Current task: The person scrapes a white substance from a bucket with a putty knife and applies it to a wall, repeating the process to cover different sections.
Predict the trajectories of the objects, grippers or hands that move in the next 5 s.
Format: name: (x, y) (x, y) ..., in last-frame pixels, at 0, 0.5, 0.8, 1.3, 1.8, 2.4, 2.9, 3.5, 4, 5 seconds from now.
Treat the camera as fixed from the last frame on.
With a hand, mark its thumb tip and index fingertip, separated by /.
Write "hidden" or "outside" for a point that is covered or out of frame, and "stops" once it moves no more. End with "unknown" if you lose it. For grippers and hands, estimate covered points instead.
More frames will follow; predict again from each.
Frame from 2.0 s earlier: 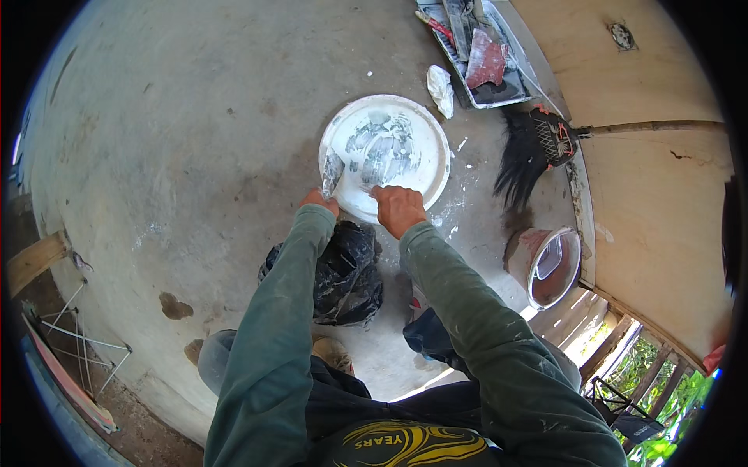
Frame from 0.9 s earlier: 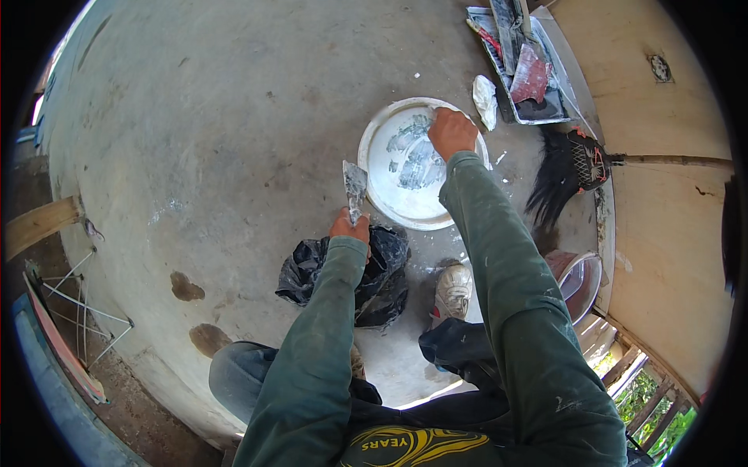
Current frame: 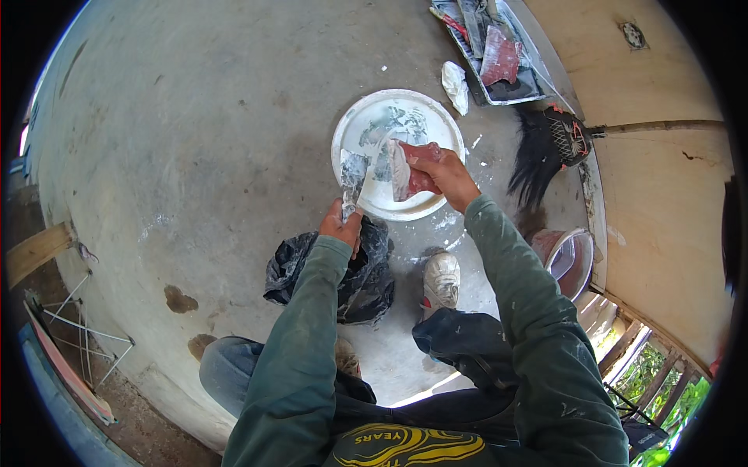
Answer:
metal putty knife: (352, 183) (408, 185) (561, 182) (592, 255) (605, 240) hidden hidden hidden hidden hidden
red plastic spreader: (414, 169) (397, 168) (432, 151) (413, 166) (426, 142) (490, 127) hidden hidden hidden outside
left hand: (361, 211)/(359, 210) (373, 231)/(363, 216) (354, 203)/(369, 219) (369, 213)/(357, 193) (387, 230)/(377, 207) (359, 246)/(335, 224) outside outside outside unknown
right hand: (414, 162)/(412, 163) (395, 164)/(392, 161) (434, 139)/(427, 136) (420, 156)/(413, 153) (430, 131)/(422, 128) (516, 118)/(470, 93) unknown

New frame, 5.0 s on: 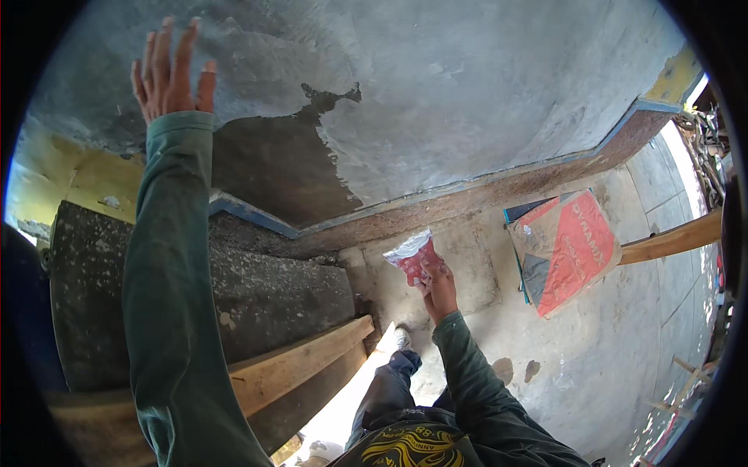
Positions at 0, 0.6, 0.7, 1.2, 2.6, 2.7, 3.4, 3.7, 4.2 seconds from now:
red plastic spreader: (415, 258) (363, 108) (358, 109) (304, 142) (300, 137) (347, 133) (329, 162) (364, 93) (343, 176)
left hand: (213, 57)/(209, 22) (174, 39)/(152, 10) (175, 40)/(152, 10) (163, 39)/(137, 10) (224, 157)/(169, 166) unknown
right hand: (426, 261)/(424, 253) (354, 127)/(364, 105) (347, 125)/(357, 102) (291, 168)/(297, 141) (299, 156)/(304, 132) (345, 151)/(354, 133) (326, 184)/(326, 162) (366, 119)/(366, 91) (344, 188)/(347, 173)

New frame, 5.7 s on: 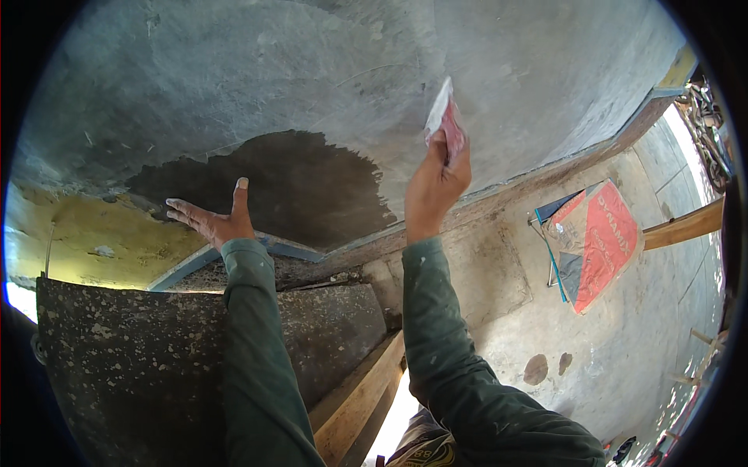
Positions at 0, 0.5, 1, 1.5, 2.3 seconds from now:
red plastic spreader: (445, 120) (460, 105) (367, 179) (421, 23) (409, 117)
right hand: (437, 135)/(442, 123) (438, 119)/(447, 101) (376, 202)/(364, 177) (447, 58)/(401, 23) (423, 154)/(403, 125)

